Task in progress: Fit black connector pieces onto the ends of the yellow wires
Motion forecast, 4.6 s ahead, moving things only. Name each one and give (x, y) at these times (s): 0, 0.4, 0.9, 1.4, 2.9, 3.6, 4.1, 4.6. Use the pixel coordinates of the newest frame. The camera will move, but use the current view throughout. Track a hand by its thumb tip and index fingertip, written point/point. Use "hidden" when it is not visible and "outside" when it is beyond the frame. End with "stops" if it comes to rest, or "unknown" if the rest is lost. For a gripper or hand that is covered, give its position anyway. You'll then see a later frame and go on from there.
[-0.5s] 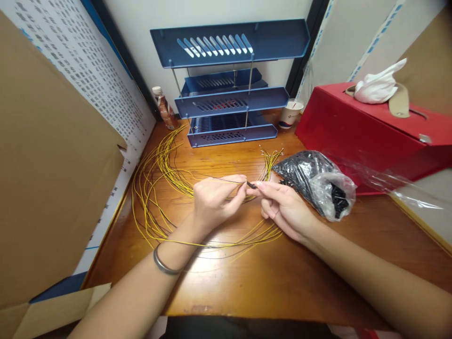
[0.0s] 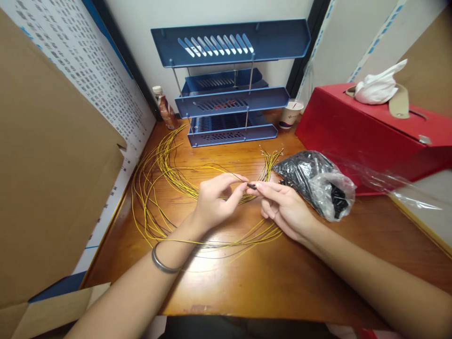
left hand: (245, 187)/(248, 183) (244, 183)/(246, 182) (245, 184)/(247, 183) (247, 184)/(245, 188) (253, 186)/(245, 195) (252, 186)/(248, 194) stops
right hand: (257, 184)/(248, 186) (255, 185)/(249, 188) (255, 190)/(250, 187) (252, 191)/(249, 187) (251, 190)/(255, 193) (248, 196)/(257, 193) (249, 194)/(257, 188) (248, 195)/(253, 194)

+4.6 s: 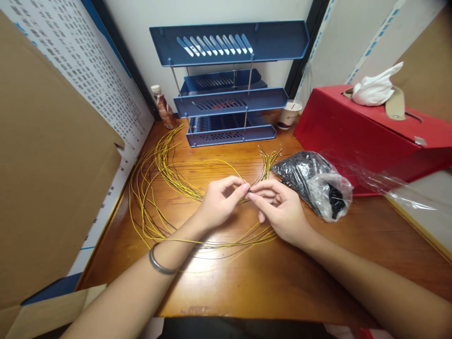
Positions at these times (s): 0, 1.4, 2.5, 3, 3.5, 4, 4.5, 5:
left hand: (252, 187)/(249, 194) (256, 194)/(254, 189) (255, 194)/(254, 189) (256, 196)/(254, 190) (253, 192)/(254, 191) (252, 190)/(252, 189) (247, 183)/(246, 185) (246, 183)/(247, 185)
right hand: (246, 195)/(251, 194) (253, 193)/(249, 186) (256, 189)/(250, 188) (254, 189)/(253, 189) (255, 188)/(252, 190) (252, 196)/(248, 187) (230, 237)/(234, 234) (232, 242)/(235, 250)

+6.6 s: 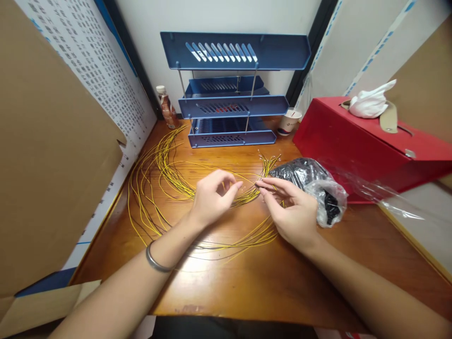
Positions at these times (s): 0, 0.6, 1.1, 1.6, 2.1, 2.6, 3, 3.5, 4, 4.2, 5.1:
small black connector: (257, 186) (287, 173) (329, 216) (280, 187) (282, 187) hidden hidden hidden hidden hidden hidden
thin yellow wire: (212, 170) (222, 166) (193, 210) (189, 214) (229, 230) hidden hidden hidden hidden hidden hidden
thin yellow wire: hidden hidden hidden hidden hidden hidden hidden (258, 157) (254, 154) (258, 167) (275, 188)
left hand: (240, 184)/(235, 186) (203, 154)/(204, 155) (139, 131)/(113, 137) (157, 135)/(142, 149) (218, 227)/(217, 235) (256, 189)/(255, 190) (260, 160)/(261, 156) (256, 156)/(255, 157) (241, 152)/(242, 152) (251, 167)/(252, 169) (259, 202)/(255, 209)
right hand: (261, 191)/(261, 181) (286, 173)/(299, 146) (320, 207)/(312, 201) (294, 190)/(280, 187) (292, 191)/(278, 177) (307, 173)/(299, 165) (300, 172)/(298, 166) (298, 174)/(297, 168) (280, 176)/(280, 168) (264, 184)/(263, 173) (307, 155)/(293, 168)

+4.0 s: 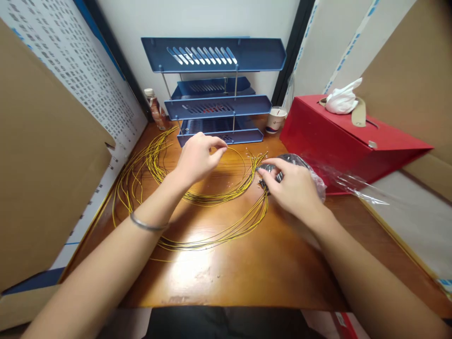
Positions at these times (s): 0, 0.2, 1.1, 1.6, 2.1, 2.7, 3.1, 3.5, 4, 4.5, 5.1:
thin yellow wire: (237, 152) (238, 163) (255, 182) (240, 185) (245, 184) (245, 186) (247, 183) (248, 182) (247, 180) (260, 172) (282, 167)
left hand: (224, 150)/(226, 150) (230, 163)/(232, 165) (241, 197)/(239, 204) (238, 192)/(234, 202) (238, 199)/(230, 212) (239, 199)/(231, 212) (238, 196)/(230, 210) (239, 195)/(230, 207) (237, 194)/(234, 203) stops
right hand: (261, 172)/(262, 165) (246, 180)/(246, 170) (280, 151)/(271, 163) (241, 177)/(238, 186) (249, 170)/(243, 178) (246, 174)/(242, 185) (253, 166)/(250, 180) (253, 168)/(253, 181) (247, 172)/(248, 184) (243, 175)/(248, 191) (255, 166)/(256, 180)

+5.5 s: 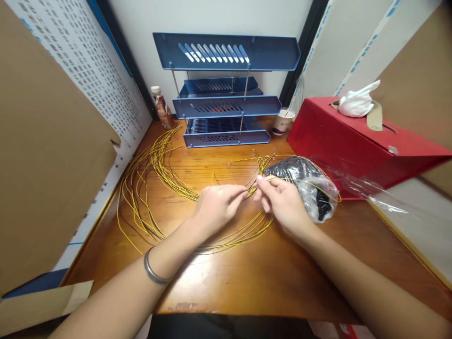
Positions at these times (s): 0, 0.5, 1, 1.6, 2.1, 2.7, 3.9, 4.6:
thin yellow wire: (311, 182) (317, 185) (327, 200) (322, 216) (324, 226) (331, 247) (314, 240) (316, 250)
left hand: (244, 194)/(249, 195) (224, 175)/(230, 173) (205, 158)/(207, 156) (207, 170)/(205, 157) (228, 164)/(223, 158) (249, 178)/(253, 174) (245, 179)/(246, 187) (246, 180)/(248, 189)
right hand: (255, 176)/(255, 190) (268, 170)/(263, 183) (242, 191)/(244, 207) (243, 247)/(259, 271) (242, 197)/(246, 203) (238, 205)/(234, 212) unknown

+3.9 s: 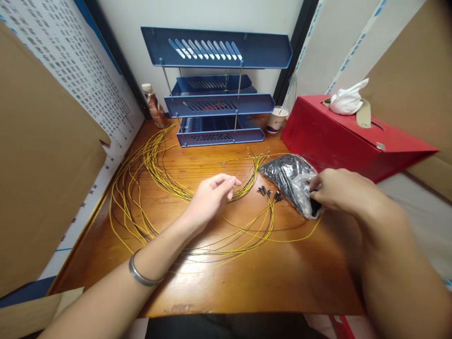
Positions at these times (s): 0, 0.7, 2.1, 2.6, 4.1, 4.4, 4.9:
thin yellow wire: (307, 236) (309, 246) (300, 253) (298, 252) (291, 247) stops
small black connector: hidden hidden (252, 177) (258, 176) (254, 182) (243, 190) (246, 189)
left hand: (239, 178)/(241, 186) (240, 178)/(243, 188) (244, 185)/(247, 194) (243, 186)/(246, 194) (236, 186)/(237, 198) (241, 190)/(239, 203) (241, 188)/(239, 200)

